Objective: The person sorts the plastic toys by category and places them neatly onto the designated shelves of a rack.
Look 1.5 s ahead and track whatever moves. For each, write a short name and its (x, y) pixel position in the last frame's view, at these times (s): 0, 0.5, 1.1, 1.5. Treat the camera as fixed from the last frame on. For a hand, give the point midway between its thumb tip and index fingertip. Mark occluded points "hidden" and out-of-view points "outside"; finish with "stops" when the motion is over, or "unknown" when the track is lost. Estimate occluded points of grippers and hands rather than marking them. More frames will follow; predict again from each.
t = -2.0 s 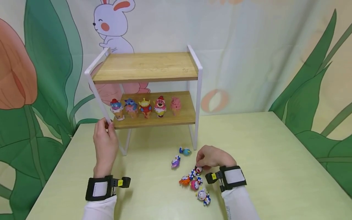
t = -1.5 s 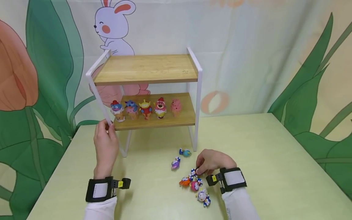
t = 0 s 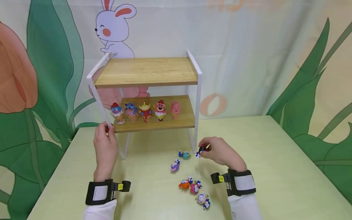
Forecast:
Doraemon figure with red and black hood: (201, 151) (201, 139) (173, 108) (151, 93)
right hand: (194, 147) (193, 136) (168, 107) (148, 94)

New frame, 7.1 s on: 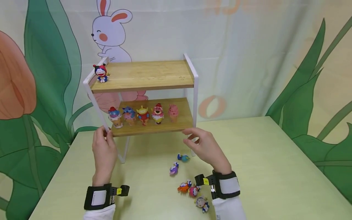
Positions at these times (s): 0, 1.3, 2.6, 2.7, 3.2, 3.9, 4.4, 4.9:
Doraemon figure with teal hood: (184, 158) (184, 158) (180, 159) (180, 159) (181, 156) (183, 151) (185, 146) (185, 143)
right hand: (179, 134) (182, 151) (177, 153) (177, 154) (177, 154) (178, 147) (179, 143) (179, 141)

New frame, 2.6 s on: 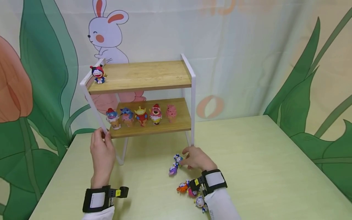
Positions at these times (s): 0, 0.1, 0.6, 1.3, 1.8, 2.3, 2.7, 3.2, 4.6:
Doraemon figure with teal hood: (179, 159) (179, 159) (180, 156) (181, 151) (183, 146) (183, 143) (180, 143) (180, 142) (164, 128)
right hand: (176, 153) (176, 154) (176, 154) (177, 147) (178, 143) (178, 141) (176, 140) (176, 138) (162, 125)

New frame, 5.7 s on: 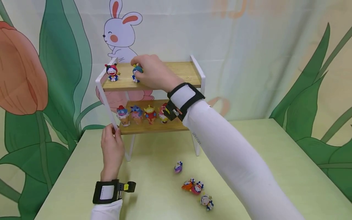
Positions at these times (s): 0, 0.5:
Doraemon figure with teal hood: (137, 74) (129, 73)

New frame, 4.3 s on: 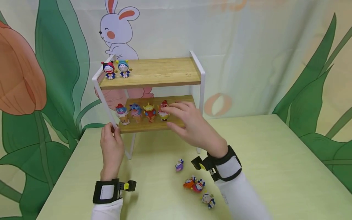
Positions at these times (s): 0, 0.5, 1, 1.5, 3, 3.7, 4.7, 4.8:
Doraemon figure with purple hood: (179, 165) (179, 165) (179, 165) (179, 165) (179, 167) (179, 157) (181, 151) (181, 150)
right hand: (162, 116) (171, 136) (175, 145) (177, 150) (174, 161) (174, 155) (176, 149) (175, 148)

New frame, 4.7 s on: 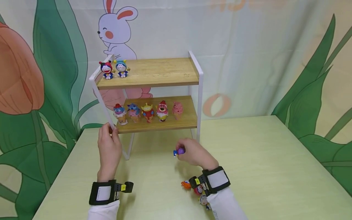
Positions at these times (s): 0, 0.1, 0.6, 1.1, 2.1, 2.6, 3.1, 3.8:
Doraemon figure with purple hood: (179, 152) (179, 151) (180, 149) (181, 146) (158, 110) (145, 70) (140, 66) (136, 68)
right hand: (174, 150) (174, 149) (174, 147) (174, 143) (153, 109) (140, 74) (137, 67) (134, 71)

